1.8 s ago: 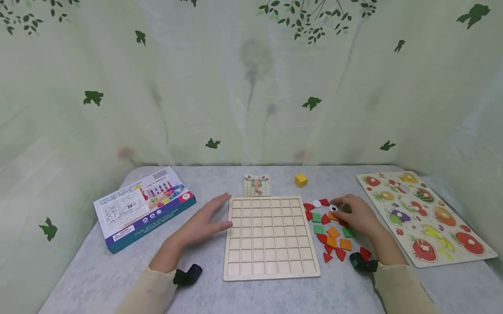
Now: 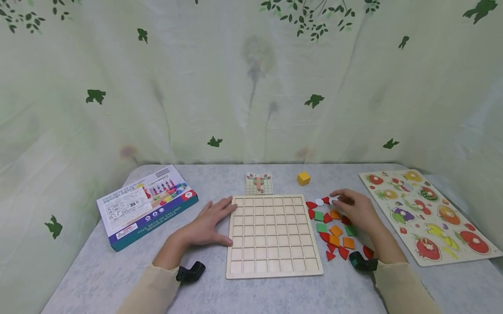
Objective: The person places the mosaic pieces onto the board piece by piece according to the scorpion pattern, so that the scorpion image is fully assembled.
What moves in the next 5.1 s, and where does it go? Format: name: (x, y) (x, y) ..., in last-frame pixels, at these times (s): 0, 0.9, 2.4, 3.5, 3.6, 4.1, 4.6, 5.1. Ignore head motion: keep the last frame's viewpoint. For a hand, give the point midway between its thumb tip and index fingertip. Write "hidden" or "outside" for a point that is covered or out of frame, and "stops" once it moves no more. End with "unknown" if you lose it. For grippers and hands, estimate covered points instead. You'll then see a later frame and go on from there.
white round eye piece: (335, 201) (287, 191) (257, 201) stops
right hand: (323, 198) (277, 190) (248, 198) (250, 201) (250, 201) (250, 201) (260, 191) (296, 187)

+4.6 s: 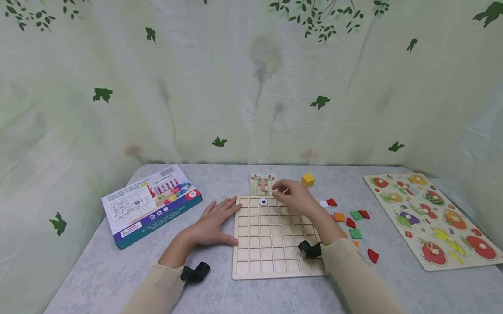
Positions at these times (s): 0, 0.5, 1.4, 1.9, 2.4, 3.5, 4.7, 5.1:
white round eye piece: (324, 203) (323, 203) (323, 204) (323, 201) (321, 195) (289, 195) (283, 201) (282, 202)
right hand: (265, 192) (300, 189) (313, 202) (313, 201) (312, 196) (281, 195) (275, 199) (275, 200)

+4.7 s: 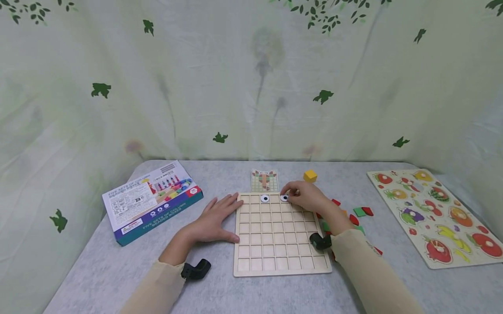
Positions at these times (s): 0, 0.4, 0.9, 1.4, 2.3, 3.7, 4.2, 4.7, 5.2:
red quarter-circle piece: (336, 202) (336, 202) (336, 202) (336, 202) (336, 202) (336, 203) (336, 202) (335, 195) (326, 193)
right hand: (277, 196) (276, 197) (277, 198) (279, 194) (311, 187) (324, 201) (325, 202) (324, 196) (317, 194)

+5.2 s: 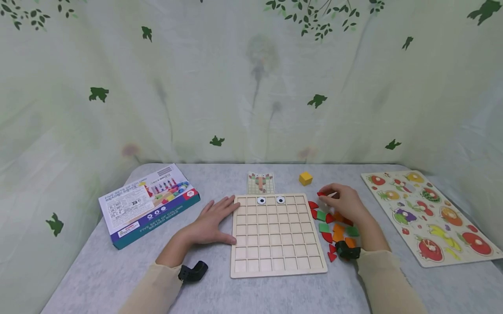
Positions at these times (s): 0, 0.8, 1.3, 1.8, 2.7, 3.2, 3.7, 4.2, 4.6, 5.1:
red quarter-circle piece: (321, 194) (297, 195) (296, 196) (292, 200) stops
right hand: (312, 195) (288, 197) (283, 200) (284, 201) (281, 200) (282, 200) (282, 200) (282, 200) (284, 198) (303, 191)

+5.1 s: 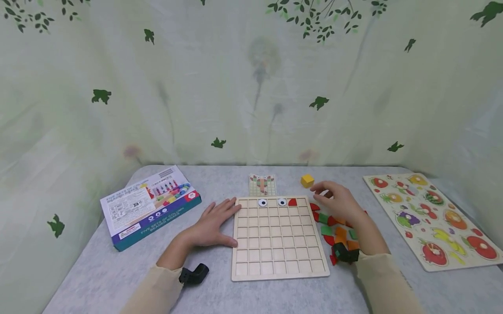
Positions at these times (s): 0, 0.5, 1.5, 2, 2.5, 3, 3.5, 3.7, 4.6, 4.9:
red quarter-circle piece: (314, 208) (314, 208) (314, 207) (315, 205) (318, 196) (306, 189) (275, 188) (264, 193) (253, 202) (253, 202)
right hand: (305, 193) (317, 198) (306, 204) (307, 204) (309, 196) (298, 189) (267, 189) (255, 195) (245, 202) (245, 201)

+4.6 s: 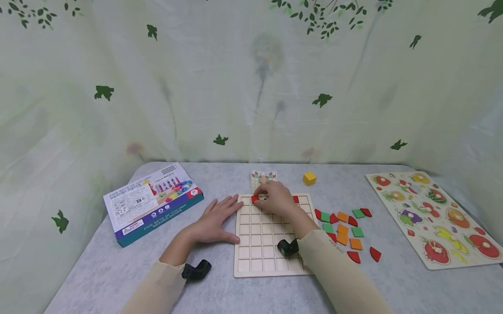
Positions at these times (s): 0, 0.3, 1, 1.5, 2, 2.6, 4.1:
right hand: (247, 199) (247, 198) (245, 197) (246, 199) (246, 199) (246, 199) (313, 199)

